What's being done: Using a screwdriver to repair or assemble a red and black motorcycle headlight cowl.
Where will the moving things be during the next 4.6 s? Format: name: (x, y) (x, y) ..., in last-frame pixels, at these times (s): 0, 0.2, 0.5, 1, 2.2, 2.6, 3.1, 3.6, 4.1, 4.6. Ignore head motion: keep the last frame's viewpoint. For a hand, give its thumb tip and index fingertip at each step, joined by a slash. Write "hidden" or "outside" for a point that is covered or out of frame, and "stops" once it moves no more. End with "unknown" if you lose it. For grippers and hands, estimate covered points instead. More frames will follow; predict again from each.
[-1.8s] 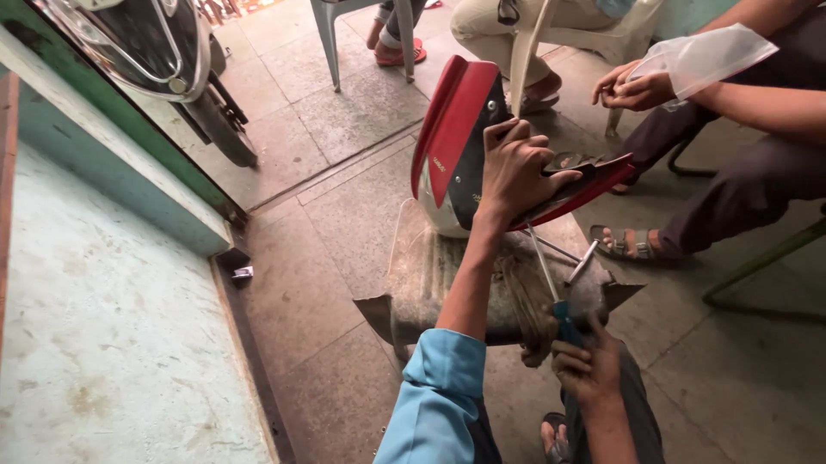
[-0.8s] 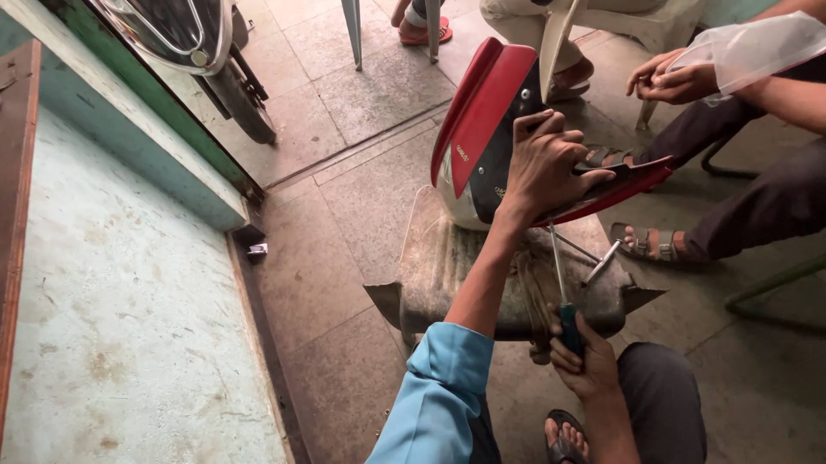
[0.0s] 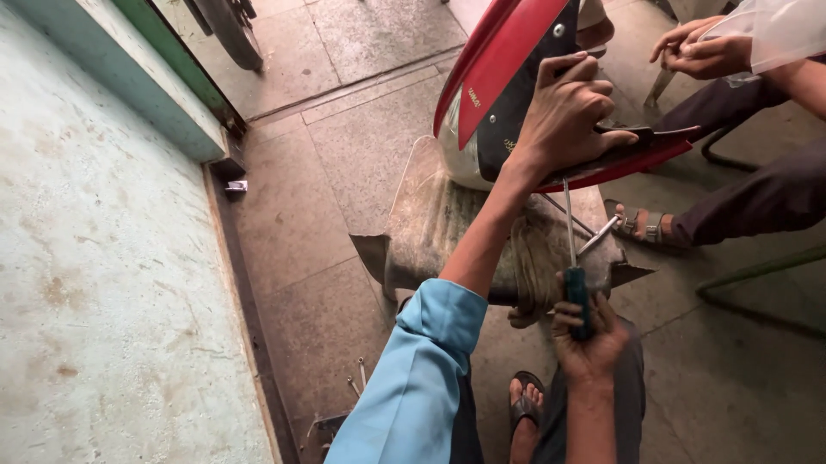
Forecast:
teal-handled screwdriver: (573, 260) (593, 284) (690, 125) (666, 94) (652, 86) (661, 88) (671, 82) (670, 89) (666, 79) (666, 79)
left hand: (638, 145)/(589, 132) (637, 143)/(591, 129) (616, 113)/(595, 103) (625, 104)/(619, 72) (560, 165)/(564, 173) (544, 164)/(547, 163) (559, 153)/(558, 157) (550, 159)/(553, 158) (553, 154)/(548, 153) (548, 157)/(562, 157)
right hand: (596, 298)/(578, 276) (596, 309)/(592, 274) (644, 156)/(665, 154) (638, 134)/(661, 121) (631, 123)/(655, 115) (629, 125)/(651, 121) (643, 120)/(661, 118) (646, 126)/(666, 120) (639, 121)/(658, 113) (636, 121)/(655, 113)

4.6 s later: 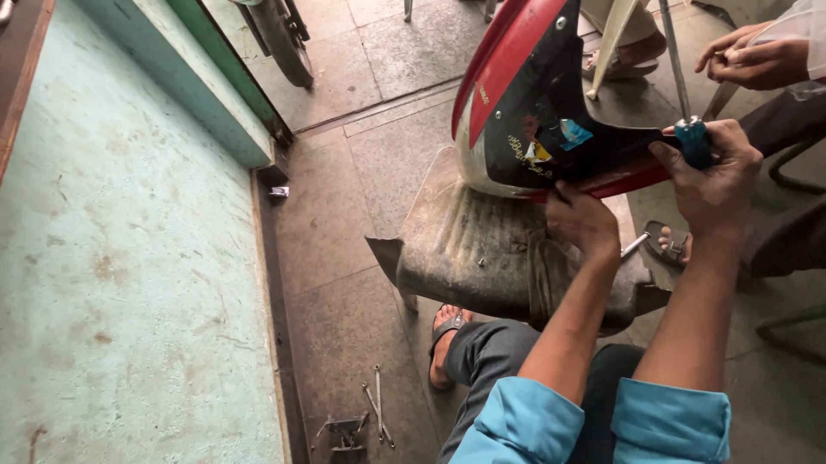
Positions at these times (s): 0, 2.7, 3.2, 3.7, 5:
red and black headlight cowl: (542, 110) (529, 122) (551, 117) (545, 124) (572, 122)
teal-handled screwdriver: (684, 106) (693, 101) (737, 98) (749, 115) (653, 149)
left hand: (558, 181)/(574, 182) (468, 159)/(392, 68) unknown
right hand: (651, 149)/(673, 141) (662, 134)/(666, 128) (685, 130)/(696, 112) (686, 136)/(712, 111) (630, 163)/(619, 166)

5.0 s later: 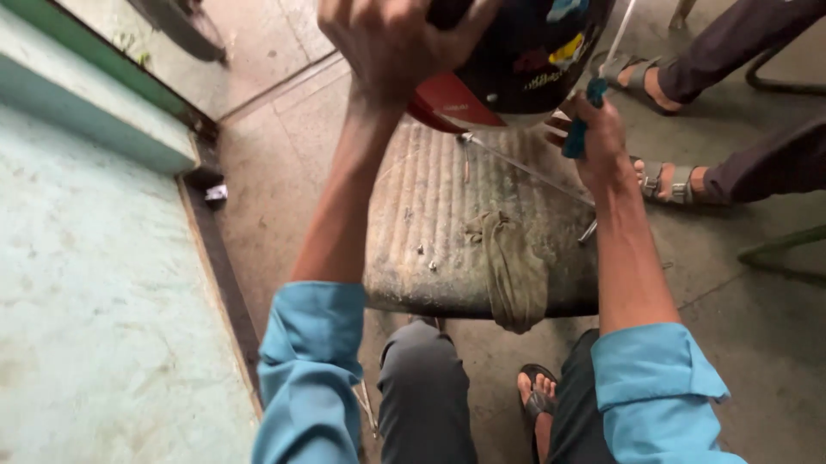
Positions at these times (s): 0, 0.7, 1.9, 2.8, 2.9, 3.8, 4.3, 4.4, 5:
red and black headlight cowl: (503, 58) (506, 60) (459, 82) (473, 70) (476, 71) (472, 71) (474, 72) (474, 70) (467, 36)
teal-handled screwdriver: (604, 71) (634, 59) (510, 214) (461, 233) (463, 233) (463, 232) (465, 232) (464, 231) (457, 240)
left hand: outside (403, 82)/(361, 116) (395, 165)/(392, 148) (438, 170)/(408, 140) (438, 172)/(408, 138) (438, 170)/(409, 150) (435, 170)/(408, 149) (436, 169)/(408, 150) (416, 165)/(417, 151)
right hand: (580, 93)/(569, 98) (601, 79)/(595, 77) (519, 256)/(518, 234) (478, 264)/(481, 230) (476, 265)/(479, 231) (478, 262)/(475, 233) (481, 262)/(475, 235) (481, 260)/(475, 235) (483, 250)/(457, 247)

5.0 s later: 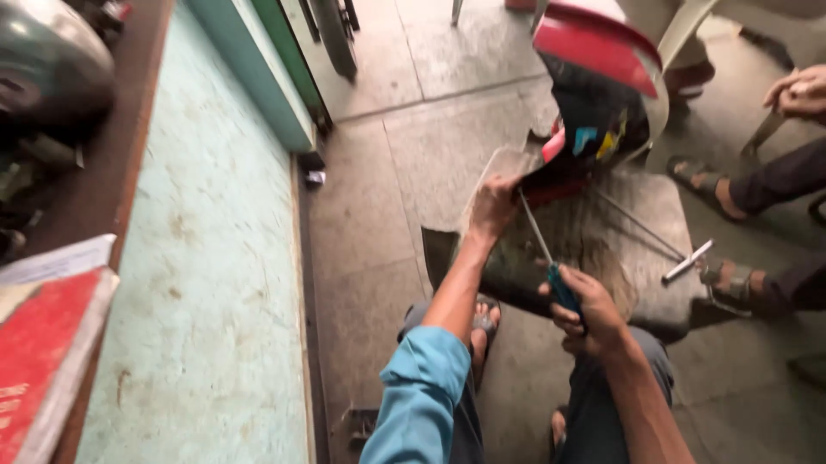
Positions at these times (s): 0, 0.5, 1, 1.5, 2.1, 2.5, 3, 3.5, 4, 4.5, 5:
red and black headlight cowl: (596, 106) (603, 109) (597, 105) (603, 112) (594, 103) (599, 117) (608, 133) (603, 127) (605, 113) (608, 106) (606, 113)
teal-handled screwdriver: (547, 255) (556, 256) (557, 250) (554, 257) (555, 259) (563, 260) (565, 259) (564, 256) (572, 256) (570, 250) (562, 254)
left hand: (520, 192)/(525, 180) (527, 199)/(527, 189) (525, 191)/(528, 160) (525, 195)/(530, 181) (521, 190)/(527, 175) (529, 189)/(534, 171) (538, 189)/(539, 174) (538, 187)/(534, 175) (535, 190)/(537, 177) stops
right hand: (569, 267)/(543, 262) (555, 280)/(565, 259) (590, 279)/(567, 264) (570, 274)/(555, 278) (578, 263)/(573, 267) (582, 276)/(565, 289) (581, 283)/(577, 263) (573, 286)/(567, 273) (625, 277)/(591, 265) (566, 289)/(570, 269) (601, 275)/(567, 274)

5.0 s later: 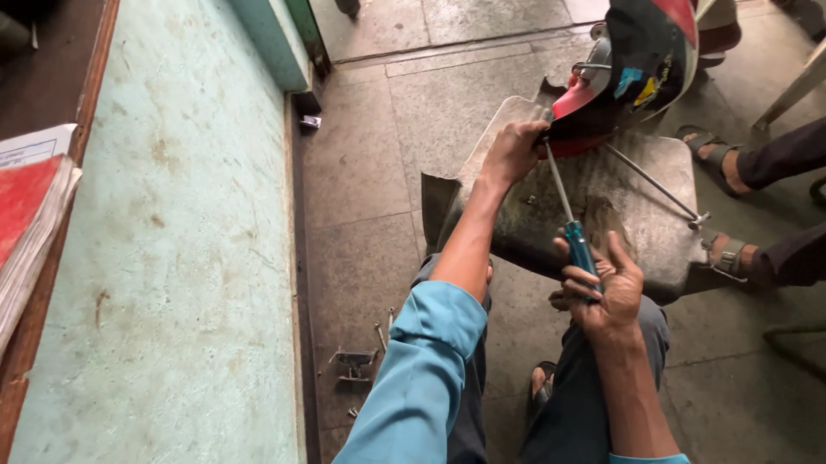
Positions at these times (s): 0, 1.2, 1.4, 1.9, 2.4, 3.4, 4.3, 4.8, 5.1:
red and black headlight cowl: (632, 68) (611, 103) (614, 105) (604, 107) (625, 56) (629, 41) (632, 49) (622, 40) (623, 43)
left hand: (546, 146)/(554, 129) (545, 147)/(551, 133) (545, 145)/(552, 133) (540, 143)/(543, 135) (534, 133)/(544, 121) (537, 138)/(547, 125) stops
right hand: (606, 240)/(572, 237) (581, 250)/(586, 230) (583, 250)/(591, 230) (580, 251)/(583, 230) (576, 236)/(561, 229) (557, 239)/(581, 216) (611, 244)/(582, 231) (579, 255)/(572, 241) (609, 247)/(579, 235)

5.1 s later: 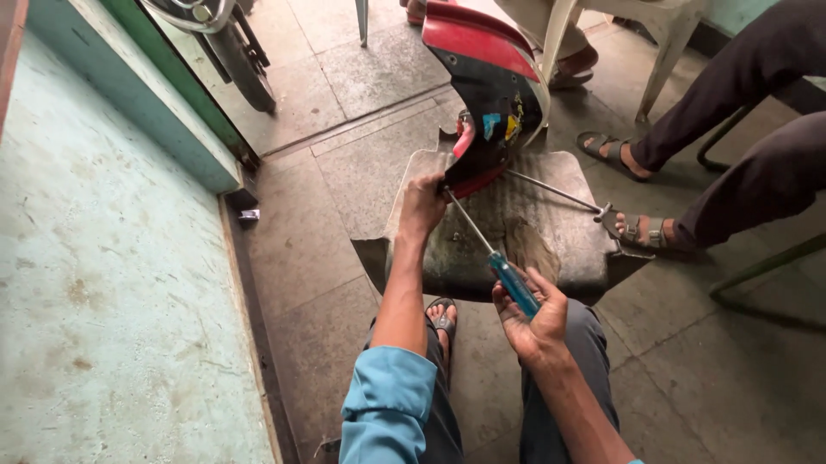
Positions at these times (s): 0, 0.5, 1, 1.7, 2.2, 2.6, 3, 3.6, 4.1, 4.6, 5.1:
right hand: (533, 267)/(507, 263) (506, 277)/(498, 265) (511, 273)/(498, 266) (531, 262)/(499, 260) (490, 285)/(497, 261) (519, 262)/(492, 261) (490, 285)/(500, 256) (505, 276)/(496, 263) (533, 266)/(509, 261) (511, 275)/(514, 248) (529, 259)/(494, 261)

